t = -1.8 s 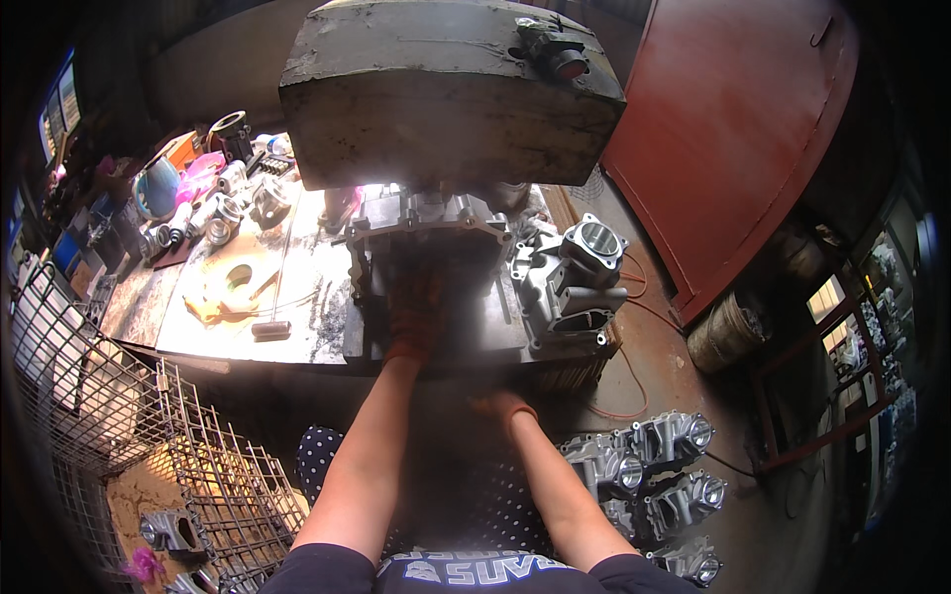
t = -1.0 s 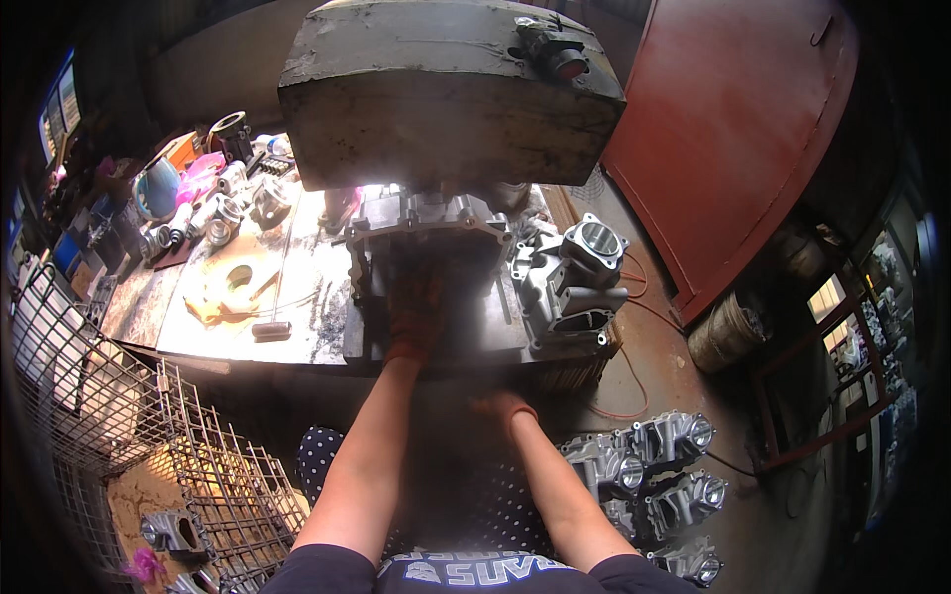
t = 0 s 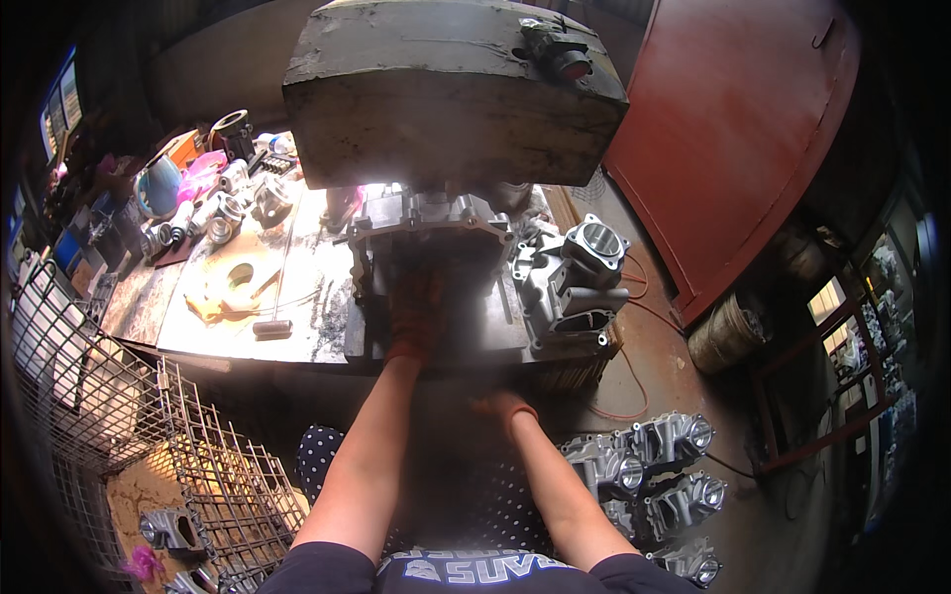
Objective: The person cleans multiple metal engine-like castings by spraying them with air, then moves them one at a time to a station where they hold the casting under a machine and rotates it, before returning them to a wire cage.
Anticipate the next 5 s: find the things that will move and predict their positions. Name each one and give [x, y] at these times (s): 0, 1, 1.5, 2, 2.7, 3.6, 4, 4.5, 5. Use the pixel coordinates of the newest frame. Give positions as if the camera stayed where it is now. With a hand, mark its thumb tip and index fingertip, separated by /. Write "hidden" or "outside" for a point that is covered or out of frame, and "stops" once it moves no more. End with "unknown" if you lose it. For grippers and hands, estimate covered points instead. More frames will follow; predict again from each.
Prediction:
left hand: [447, 308]/[439, 267] [439, 302]/[440, 267] [443, 306]/[439, 266] [451, 308]/[441, 268] [426, 298]/[432, 271] [444, 307]/[443, 270] [445, 308]/[443, 267] [445, 307]/[442, 266] [397, 287]/[355, 258]
right hand: [470, 404]/[483, 401] [472, 403]/[484, 401] [467, 404]/[483, 401] [529, 353]/[517, 345] [489, 299]/[502, 279] [483, 304]/[498, 291] [482, 305]/[497, 290] [478, 306]/[498, 292] [480, 313]/[502, 294]

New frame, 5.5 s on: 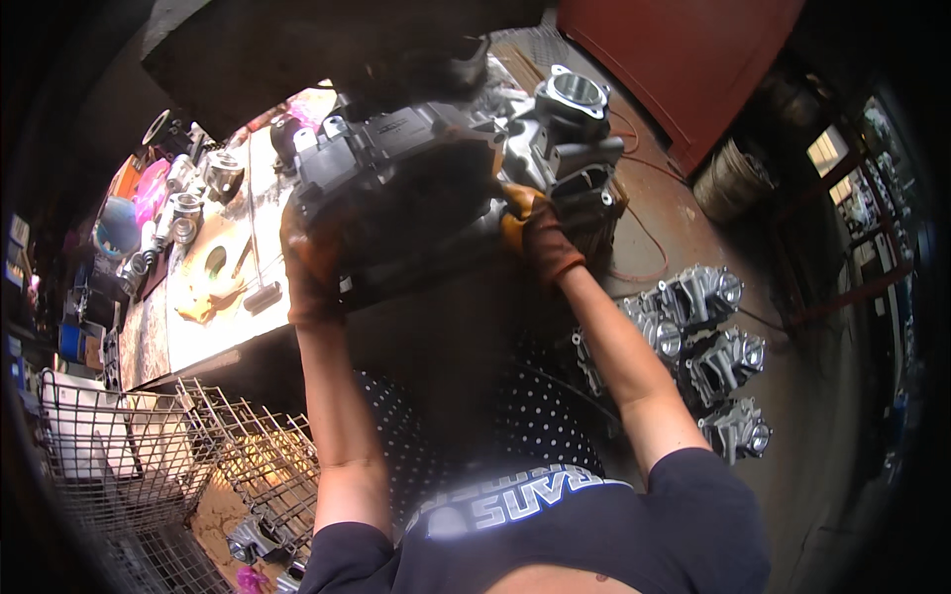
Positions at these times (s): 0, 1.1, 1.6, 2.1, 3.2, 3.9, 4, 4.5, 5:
silver metal engine casting: [398, 186] [691, 411] [666, 399] [662, 429] stops
silver metal engine casting: hidden hidden outside [347, 560] [216, 568] [355, 359] [392, 288] [415, 182] [397, 149]
left hand: [342, 210]/[332, 188] [579, 374]/[603, 347] [164, 437]/[144, 420] [330, 574]/[306, 579] [197, 563]/[170, 569] [188, 379]/[154, 299] [190, 306]/[159, 260] [338, 223]/[340, 208] [313, 175]/[315, 158]
right hand: [513, 183]/[502, 178] [736, 395]/[741, 374] [727, 378]/[723, 372] [716, 241]/[723, 233] [408, 404]/[394, 393] [391, 293]/[363, 284] [456, 287]/[436, 270] [513, 171]/[504, 154] [461, 121]/[459, 120]

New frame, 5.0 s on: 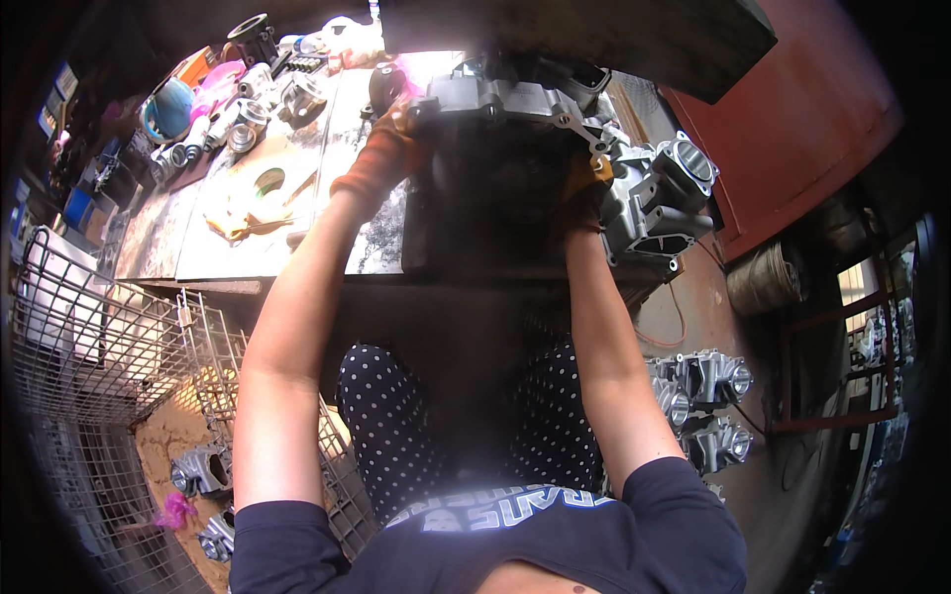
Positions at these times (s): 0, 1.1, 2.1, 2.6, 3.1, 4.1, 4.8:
left hand: [421, 136]/[428, 120] [453, 133]/[442, 113] [515, 211]/[502, 163] [501, 200]/[504, 167] [508, 199]/[508, 166] [505, 204]/[501, 162] [505, 206]/[507, 164]
right hand: [576, 146]/[573, 144] [746, 37]/[768, 12] [532, 314]/[534, 297] [527, 309]/[540, 300] [539, 311]/[550, 302] stops

